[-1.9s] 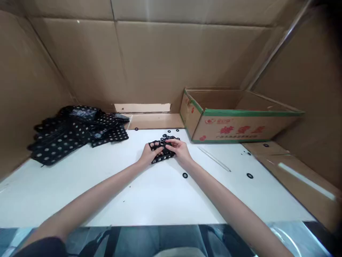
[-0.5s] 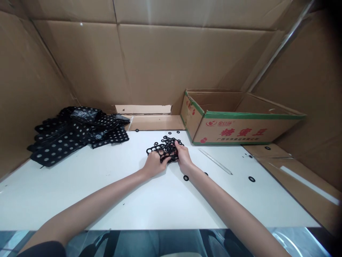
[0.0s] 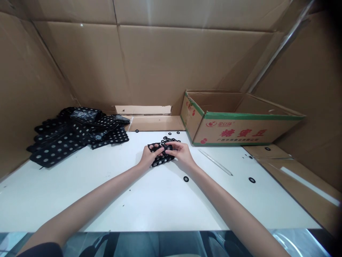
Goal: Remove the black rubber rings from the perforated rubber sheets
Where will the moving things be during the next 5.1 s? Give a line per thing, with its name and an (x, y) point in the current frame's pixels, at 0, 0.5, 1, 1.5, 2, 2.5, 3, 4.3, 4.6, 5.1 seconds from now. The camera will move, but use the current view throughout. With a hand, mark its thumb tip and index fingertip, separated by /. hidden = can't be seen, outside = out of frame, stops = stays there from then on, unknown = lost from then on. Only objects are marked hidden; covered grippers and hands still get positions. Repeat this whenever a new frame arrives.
right hand: (166, 152)/(165, 145) (166, 147)/(165, 143) (164, 152)/(163, 146) (166, 149)/(162, 148) (167, 149)/(162, 146) (164, 152)/(162, 146) (164, 155)/(164, 151) (167, 149)/(167, 147) (167, 147)/(165, 145) (165, 149)/(163, 153)

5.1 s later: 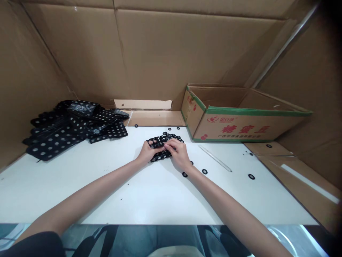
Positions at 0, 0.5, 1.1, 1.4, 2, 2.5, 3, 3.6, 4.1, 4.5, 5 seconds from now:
left hand: (167, 148)/(163, 146) (168, 151)/(163, 145) (168, 150)/(162, 147) (168, 151)/(163, 147) (167, 149)/(165, 146) (167, 149)/(166, 147) (166, 148)/(165, 147) (168, 150)/(166, 151) (167, 148)/(166, 148) (168, 149)/(164, 151) (165, 148)/(165, 153)
right hand: (164, 144)/(163, 148) (173, 136)/(171, 141) (180, 135)/(178, 138) (171, 142)/(167, 139) (167, 144)/(164, 143) (167, 144)/(165, 142) (165, 146)/(162, 143) (174, 138)/(171, 143) (174, 141)/(172, 143) (166, 146)/(159, 144) (166, 145)/(161, 143)

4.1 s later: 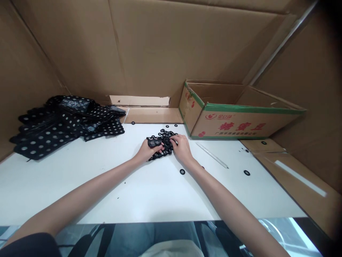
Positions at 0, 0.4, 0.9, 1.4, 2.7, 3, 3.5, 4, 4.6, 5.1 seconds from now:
left hand: (165, 146)/(163, 145) (165, 147)/(162, 149) (162, 145)/(163, 150) (162, 144)/(163, 153) (165, 148)/(165, 159) (167, 151)/(166, 162) (166, 148)/(168, 155) (162, 148)/(164, 158) (161, 147)/(166, 157) (162, 149)/(161, 160)
right hand: (172, 138)/(169, 140) (163, 143)/(156, 141) (164, 143)/(158, 140) (162, 144)/(157, 141) (163, 140)/(164, 149) (168, 136)/(169, 146) (170, 137)/(169, 140) (161, 144)/(155, 142) (161, 144)/(155, 142) (160, 146)/(155, 146)

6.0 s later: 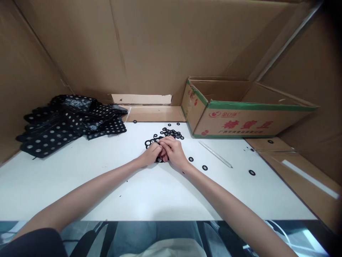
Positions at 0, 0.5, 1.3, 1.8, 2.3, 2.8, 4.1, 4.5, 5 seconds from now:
black perforated rubber sheet: (159, 151) (159, 151) (159, 151) (161, 151) (163, 152) (162, 153) (162, 149) (163, 144) (162, 144)
white pen-shaped tool: (216, 154) (216, 154) (216, 154) (216, 154) (216, 154) (216, 154) (210, 150) (204, 149) (194, 127)
left hand: (163, 148)/(163, 158) (162, 146)/(162, 158) (164, 145)/(163, 157) (167, 142)/(164, 146) (164, 144)/(164, 149) (166, 145)/(165, 152) (163, 142)/(154, 143) (165, 143)/(162, 140) (156, 138)/(156, 127)
right hand: (161, 142)/(157, 146) (161, 141)/(156, 145) (161, 140)/(159, 147) (165, 139)/(162, 136) (164, 143)/(159, 143) (164, 141)/(161, 147) (198, 140)/(201, 138) (201, 150)/(204, 149) (187, 127)/(191, 126)

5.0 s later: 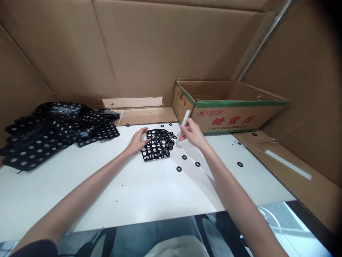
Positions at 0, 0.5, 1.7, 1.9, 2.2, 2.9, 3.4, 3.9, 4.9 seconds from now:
white pen-shaped tool: (183, 127) (178, 136) (173, 140) (171, 142) (170, 143) (169, 146) (172, 144) (172, 146) (170, 148)
left hand: (150, 140)/(149, 129) (154, 141)/(154, 138) (154, 139)/(153, 139) stops
right hand: (177, 127)/(181, 126) (165, 135)/(165, 135) (161, 139)/(163, 140) (160, 140)/(162, 141) (161, 142)/(162, 145) (160, 144)/(160, 147) (161, 144)/(162, 144) (161, 146)/(162, 146) (160, 145)/(161, 148)

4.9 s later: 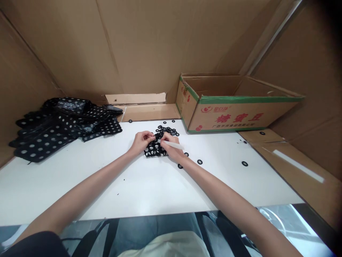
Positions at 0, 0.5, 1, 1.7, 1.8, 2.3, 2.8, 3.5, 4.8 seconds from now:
black perforated rubber sheet: (156, 148) (157, 144) (152, 147) (154, 146) (154, 147) (156, 147) (158, 147) (158, 144) (238, 41)
white pen-shaped tool: (172, 144) (187, 137) (194, 134) stops
left hand: (156, 138)/(154, 137) (153, 135)/(152, 133) (156, 138)/(153, 133) (155, 138)/(156, 141) (155, 139)/(156, 142) (158, 141)/(158, 146) (158, 140)/(158, 143) (153, 135)/(151, 141) (154, 134)/(153, 144)
right hand: (162, 142)/(162, 144) (198, 139)/(195, 137) (157, 141)/(150, 133) (159, 137)/(154, 133) (156, 138)/(154, 134) (159, 136)/(158, 141) (168, 128)/(166, 134) (170, 133)/(168, 134) outside/(293, 12)

